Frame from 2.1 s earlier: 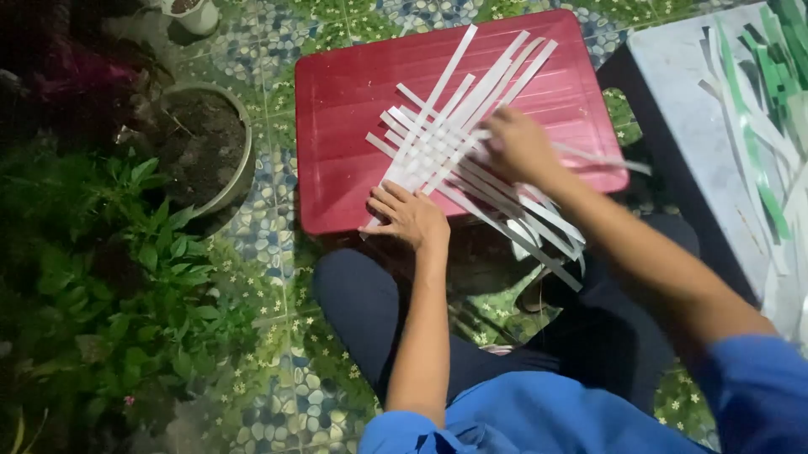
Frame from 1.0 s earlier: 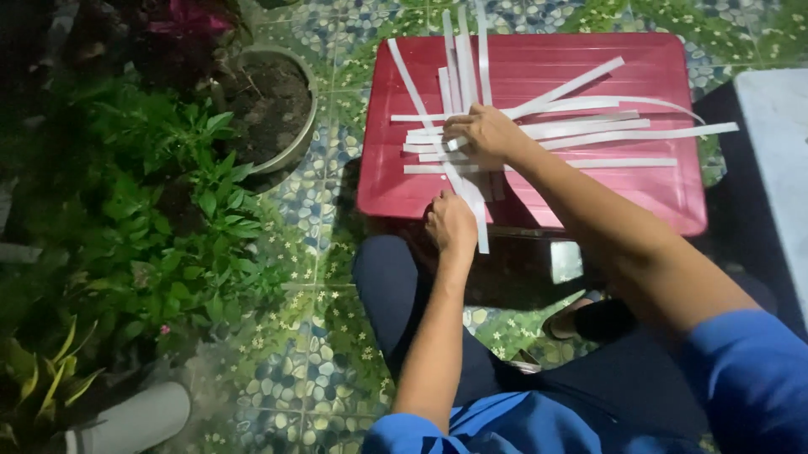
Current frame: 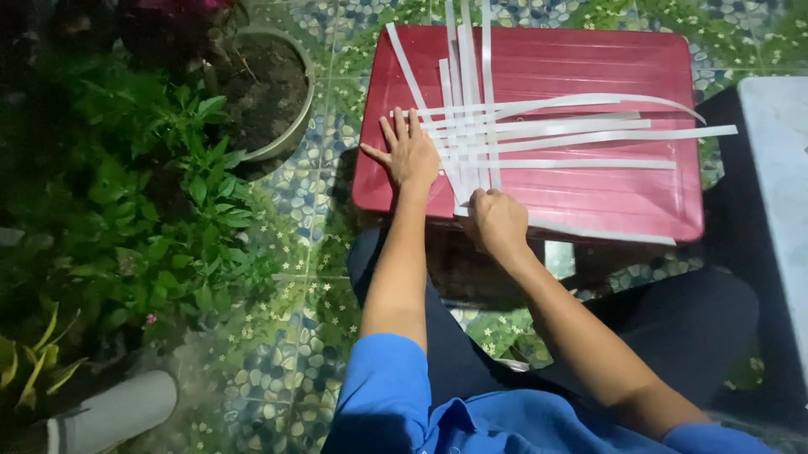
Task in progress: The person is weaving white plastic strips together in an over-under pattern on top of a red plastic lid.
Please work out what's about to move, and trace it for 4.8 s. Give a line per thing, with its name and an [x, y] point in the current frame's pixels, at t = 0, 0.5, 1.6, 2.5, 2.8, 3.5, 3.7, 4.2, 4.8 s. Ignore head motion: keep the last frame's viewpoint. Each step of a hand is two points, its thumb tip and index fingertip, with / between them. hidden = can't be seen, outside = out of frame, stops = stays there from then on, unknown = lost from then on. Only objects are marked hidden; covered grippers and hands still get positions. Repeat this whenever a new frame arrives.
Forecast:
long white plastic strip: [566, 228] [547, 250] [535, 277] [462, 307] [457, 307] [454, 302] [453, 306] [499, 223] [551, 127]
white plastic strip: [424, 116] [427, 117] [432, 120] [439, 134] [443, 146] stops
right hand: [480, 207]/[475, 210] [466, 222]/[474, 211] [456, 229]/[466, 228] [447, 244]/[437, 254] [450, 260]/[440, 268] [455, 246]/[443, 247] [451, 245]/[437, 247] [490, 222]/[480, 216] [451, 155]/[438, 141]

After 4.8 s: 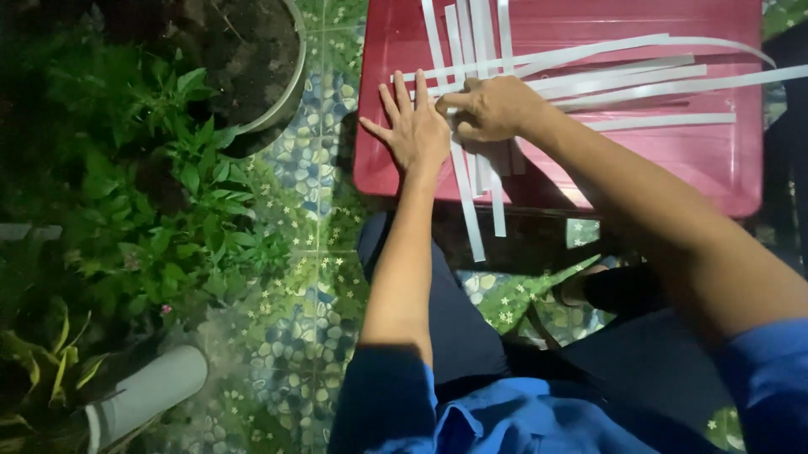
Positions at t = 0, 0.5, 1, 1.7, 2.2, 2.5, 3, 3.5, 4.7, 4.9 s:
long white plastic strip: [581, 86] [574, 82] [584, 77] [597, 99] [619, 95] [617, 96] [632, 89] [627, 73] [594, 71] [590, 72]
right hand: [460, 125]/[444, 108] [461, 127]/[445, 109] [481, 127]/[467, 85] [482, 145]/[469, 75] [504, 139]/[488, 71] [500, 140]/[483, 74] [520, 133]/[509, 58] [496, 110]/[519, 48] [487, 82]/[497, 69] [485, 84]/[494, 68]

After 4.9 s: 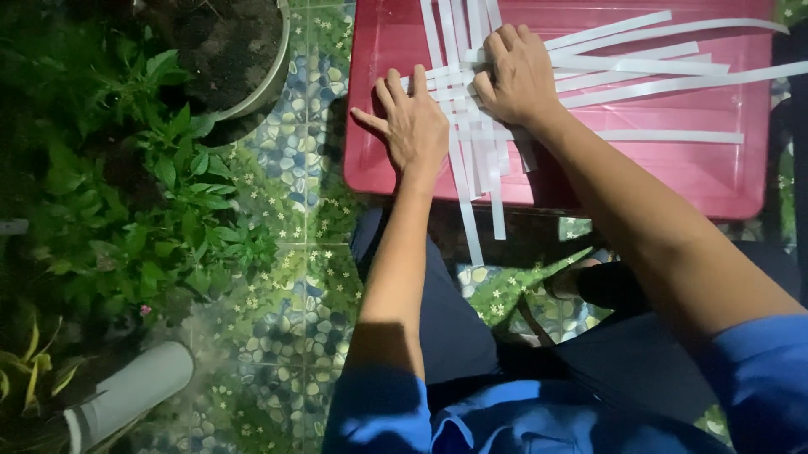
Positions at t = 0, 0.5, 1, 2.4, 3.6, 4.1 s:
long white plastic strip: [596, 64] [608, 68] [624, 53] [614, 55] [598, 51] [638, 56]
left hand: [425, 105]/[418, 69] [423, 107]/[418, 74] [445, 79]/[433, 62] [436, 80]/[429, 66] [431, 89]/[426, 69] [428, 88]/[426, 65]
right hand: [483, 75]/[493, 58] [474, 86]/[481, 61] [490, 67]/[498, 53] [479, 74]/[491, 57] [490, 65]/[490, 48] [517, 144]/[500, 45]

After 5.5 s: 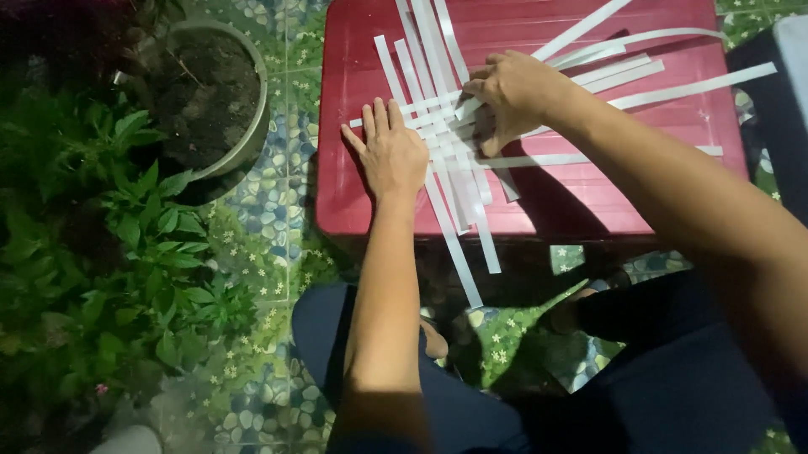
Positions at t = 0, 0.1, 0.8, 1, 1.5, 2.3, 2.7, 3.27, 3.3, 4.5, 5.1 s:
long white plastic strip: [553, 48] [553, 44] [637, 90] [637, 137] [603, 183] [629, 207] [620, 215] [635, 213] [633, 213] [608, 51] [607, 52]
left hand: [407, 132]/[391, 101] [406, 133]/[391, 102] [407, 128]/[393, 103] [404, 131]/[393, 104] [404, 131]/[393, 104] [404, 131]/[394, 106] [404, 130]/[395, 105] [404, 131]/[394, 106] [405, 131]/[395, 106] [475, 92]/[462, 44] [494, 158]/[471, 90]
right hand: [480, 152]/[467, 99] [481, 149]/[467, 98] [522, 146]/[499, 92] [520, 203]/[503, 180] [509, 208]/[489, 195] [525, 216]/[514, 197] [522, 230]/[505, 216] [521, 238]/[517, 214] [522, 236]/[518, 213] [511, 163]/[484, 73] [508, 162]/[486, 90]

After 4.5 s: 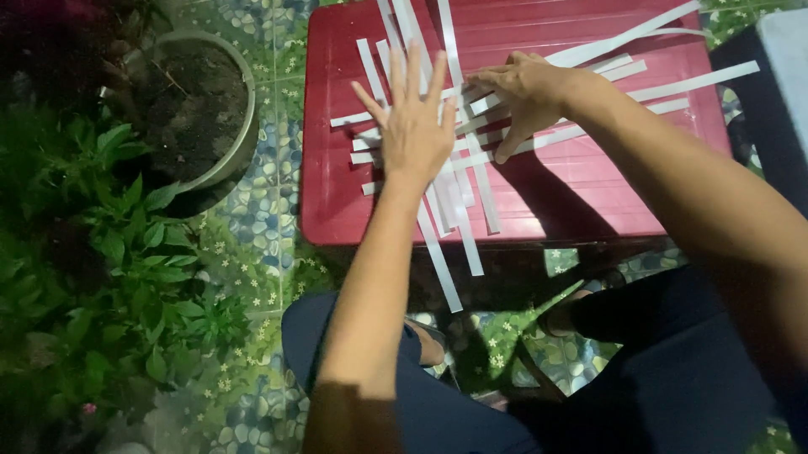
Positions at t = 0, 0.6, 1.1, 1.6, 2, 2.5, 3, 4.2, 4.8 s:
long white plastic strip: [587, 52] [587, 54] [580, 57] [571, 58] [516, 72] stops
left hand: [457, 96]/[442, 49] [479, 161]/[453, 94] [473, 164]/[438, 84] [459, 176]/[412, 63] [386, 207]/[358, 88] [395, 210]/[357, 114] [404, 201]/[360, 116] [401, 187]/[365, 120] [398, 187]/[365, 122]
right hand: [495, 166]/[467, 77] [493, 165]/[470, 94] [489, 165]/[466, 97] [480, 167]/[453, 79] [445, 190]/[412, 98] [444, 186]/[421, 94] [442, 181]/[422, 106] [449, 175]/[431, 109] [446, 175]/[434, 106]

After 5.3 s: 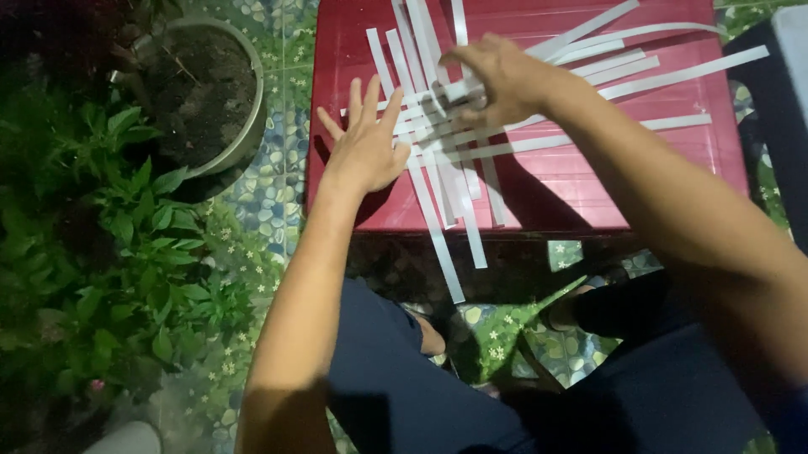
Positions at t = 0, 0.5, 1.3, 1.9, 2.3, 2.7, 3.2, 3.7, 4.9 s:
long white plastic strip: [543, 52] [579, 145] [629, 273] [644, 278] [645, 252] [628, 245] [593, 239] [589, 235] [622, 205]
left hand: [401, 148]/[399, 87] [471, 100]/[460, 56] [471, 117]/[465, 78] [470, 118]/[467, 78] [469, 120]/[465, 81] [469, 120]/[465, 80] [471, 119]/[468, 79] [472, 118]/[468, 79] [473, 121]/[482, 83]
right hand: [463, 126]/[442, 62] outside/[657, 27] [631, 150]/[645, 140] [629, 147]/[632, 141] [617, 126]/[614, 120] [582, 128]/[583, 108] [544, 130]/[530, 154] [538, 136]/[548, 128] [612, 132]/[596, 131]

